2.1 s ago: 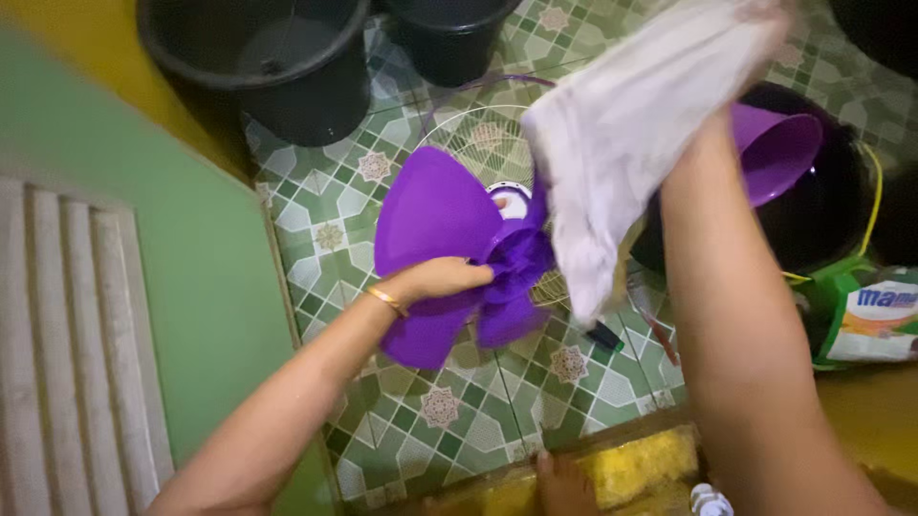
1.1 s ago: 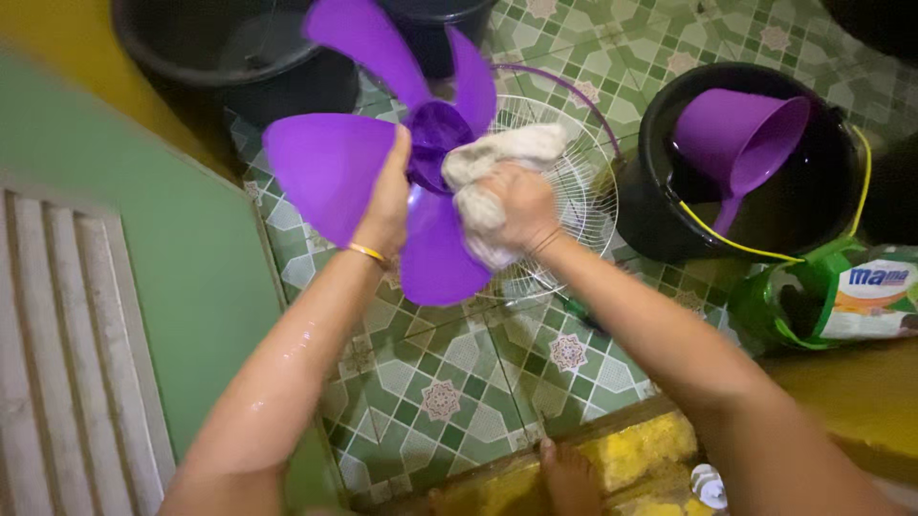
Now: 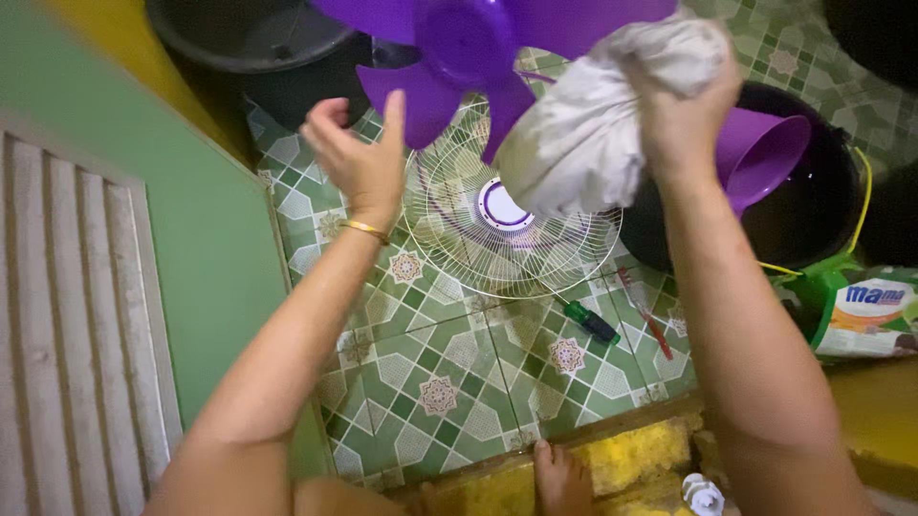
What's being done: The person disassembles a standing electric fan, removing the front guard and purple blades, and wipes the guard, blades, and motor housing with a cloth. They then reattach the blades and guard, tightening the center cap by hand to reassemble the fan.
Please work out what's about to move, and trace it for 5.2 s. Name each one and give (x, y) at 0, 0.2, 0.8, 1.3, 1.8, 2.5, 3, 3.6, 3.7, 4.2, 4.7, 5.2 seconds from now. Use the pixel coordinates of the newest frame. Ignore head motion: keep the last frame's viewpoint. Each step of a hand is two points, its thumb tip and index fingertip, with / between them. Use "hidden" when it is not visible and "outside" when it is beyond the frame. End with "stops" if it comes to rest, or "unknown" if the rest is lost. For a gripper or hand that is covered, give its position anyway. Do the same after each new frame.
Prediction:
purple fan blade: (466, 32) (499, 49) (499, 158) (469, 149) (488, 221) (469, 190) (427, 55) (434, 92) (466, 124) (476, 122) (505, 222) (540, 497)
white cloth: (595, 122) (605, 161) (592, 208) (521, 132) (562, 128) (529, 132) (455, 236) (571, 234) (529, 183) (586, 184) (650, 287) outside
left hand: (404, 77)/(345, 88) (313, 66)/(331, 94) (490, 191)/(502, 174) (491, 180)/(495, 157) (465, 246)/(485, 223) (492, 210)/(505, 182) (391, 54)/(449, 81) (444, 103)/(463, 93) (482, 122)/(475, 97) (466, 115)/(500, 123) (495, 247)/(509, 240) outside
right hand: (624, 55)/(659, 30) (667, 80)/(688, 50) (594, 134)/(592, 120) (469, 167)/(492, 99) (545, 22)/outside (515, 48)/(547, 10) (459, 253)/(454, 220) (511, 191)/(514, 152) (509, 134)/(532, 96) (588, 87)/(610, 75) (634, 269)/(650, 258) outside

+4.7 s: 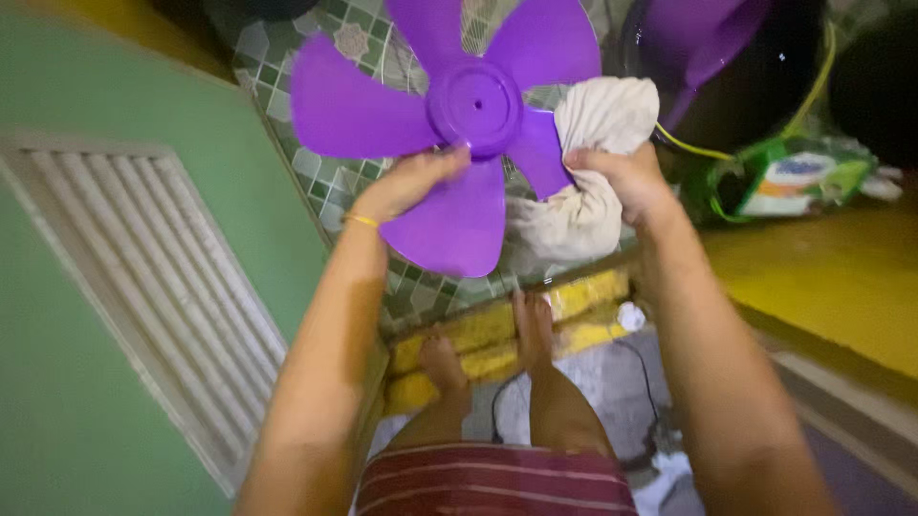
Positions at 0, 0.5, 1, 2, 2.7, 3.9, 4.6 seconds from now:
purple fan blade: (475, 106) (506, 320) (560, 487) outside outside outside hidden
white cloth: (588, 172) (548, 450) outside outside outside (615, 339) (588, 318)
left hand: (459, 159)/(473, 142) (430, 400)/(446, 369) (494, 495)/(489, 484) outside outside (596, 321)/(597, 306) (513, 168)/(512, 161)
right hand: (574, 161)/(594, 144) (571, 454)/(561, 438) outside outside outside (609, 328)/(628, 324) (704, 62)/(720, 65)

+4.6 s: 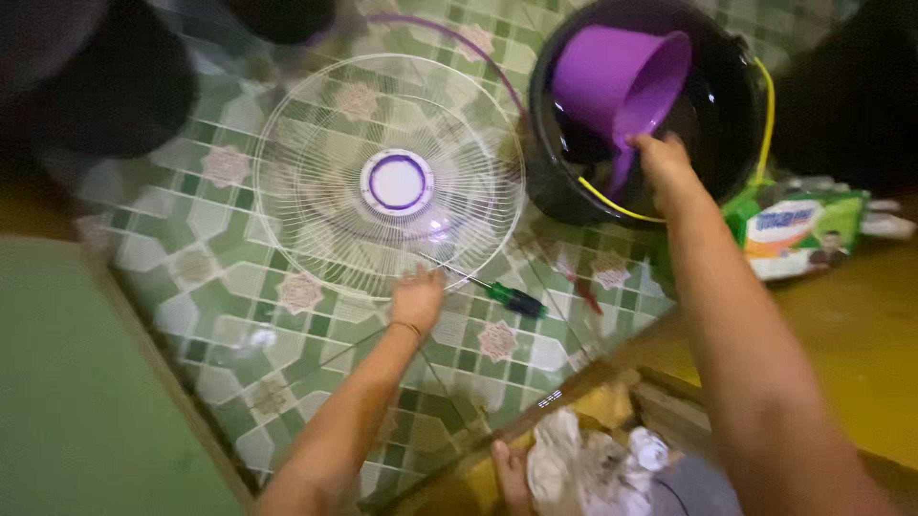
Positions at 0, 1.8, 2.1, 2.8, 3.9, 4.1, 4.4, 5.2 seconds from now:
white wire front fan guard with purple hub: (396, 182) hidden hidden (301, 146) (342, 174) (349, 161) (351, 169) (333, 155)
purple water dipper: (620, 83) (638, 34) (628, 81) stops
red toothbrush: (579, 284) (579, 284) (579, 284) (496, 241) (196, 150) (217, 108) (381, 38) (403, 180)
right hand: (622, 128)/(639, 130) (631, 61)/(669, 37) (597, 195)/(602, 195) (481, 249)/(483, 235) (292, 168)/(274, 144) (287, 175)/(275, 149) (371, 79)/(367, 44) (387, 205)/(370, 187)

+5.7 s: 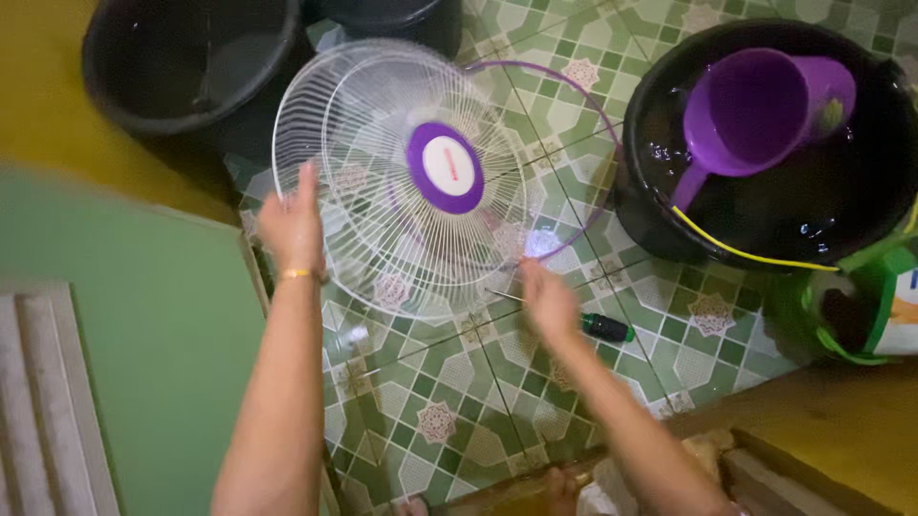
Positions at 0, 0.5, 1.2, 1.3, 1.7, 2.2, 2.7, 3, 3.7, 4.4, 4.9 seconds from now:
white wire front fan guard with purple hub: (442, 168) (412, 196) (434, 214) (437, 224) (448, 226) (445, 189) (456, 198) (468, 196) (454, 154) (416, 97) (421, 91)
purple water dipper: (765, 110) (765, 110) (765, 110) (765, 110) (765, 110) (765, 110) (765, 110) (765, 110) (809, 99) outside (767, 98)
red toothbrush: (512, 251) (511, 218) (436, 171) (471, 170) (516, 232) (766, 328) outside hidden hidden hidden hidden
left hand: (311, 162)/(301, 209) (355, 264)/(363, 248) (325, 206)/(318, 186) (321, 211)/(314, 190) (329, 210)/(327, 198) (321, 140)/(321, 120) (359, 133)/(350, 112) (378, 108)/(362, 94) (372, 55)/(377, 16) (534, 25)/(541, 22) unknown
right hand: (518, 272)/(517, 255) (518, 231)/(512, 218) (450, 203)/(441, 204) (461, 189)/(454, 187) (527, 233)/(529, 232) (728, 340)/(733, 337) (874, 273)/(901, 275) (917, 269)/(901, 279) (723, 156)/(723, 157) outside/(753, 3) (784, 102)/(815, 99)

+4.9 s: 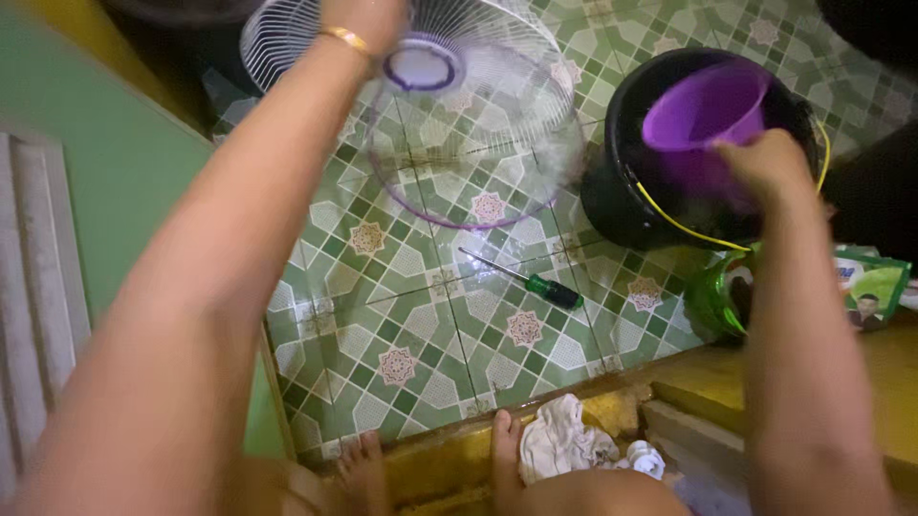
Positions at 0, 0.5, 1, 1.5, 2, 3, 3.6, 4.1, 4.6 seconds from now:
white cloth: (567, 441) (567, 441) (567, 441) (567, 441) (567, 441) (552, 390) (339, 201) (355, 148) (506, 142)
white wire front fan guard with purple hub: (442, 54) (456, 47) (474, 36) (426, 62) (449, 94) (407, 147) (418, 188) (426, 199) (457, 58)
purple water dipper: (706, 122) (716, 144) stops
right hand: (717, 126)/(737, 129) (509, 175)/(451, 215) (560, 110)/(530, 83) (529, 102)/(503, 100) (557, 135)/(529, 137) (567, 372)/(560, 355) (321, 166)/(339, 121) (352, 86)/(382, 62) outside

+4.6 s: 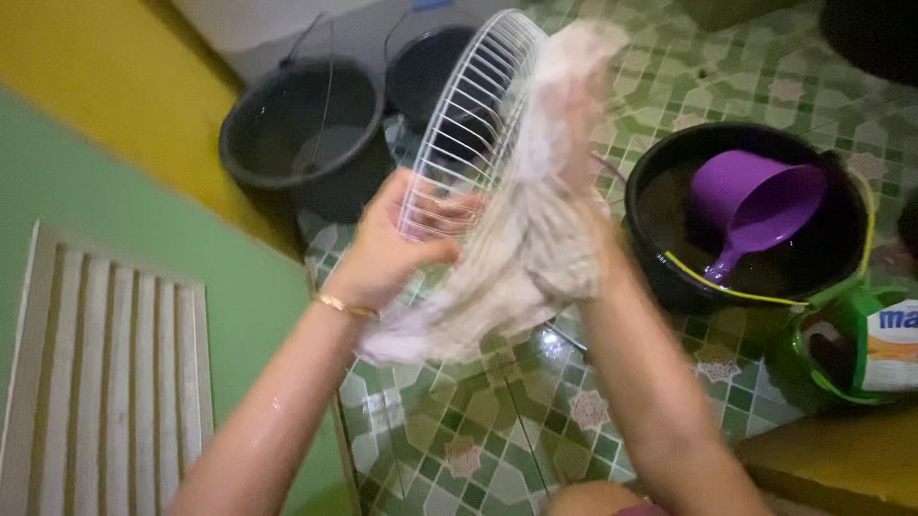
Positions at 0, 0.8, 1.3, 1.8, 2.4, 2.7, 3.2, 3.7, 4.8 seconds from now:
white cloth: (524, 229) (605, 144) (615, 94) (477, 219) (495, 143) (528, 251) (578, 213) (526, 253) (541, 93)
white wire front fan guard with purple hub: (480, 172) (479, 234) (461, 218) (461, 171) (444, 202) (448, 163) (466, 135) (456, 175) (499, 188)
left hand: (448, 241)/(426, 203) (409, 280)/(397, 235) (408, 234)/(428, 191) (447, 213)/(453, 186) (420, 236)/(418, 203) (367, 183)/(355, 134) (254, 175)/(245, 135) (376, 160)/(391, 162) (361, 192)/(347, 162)
right hand: (530, 112)/(544, 82) (538, 71)/(542, 67) (491, 62)/(492, 67) (469, 112)/(486, 94) (460, 99)/(455, 48) (463, 183)/(460, 166) (591, 147)/(541, 162) (477, 276)/(484, 254) (510, 59)/(531, 42)

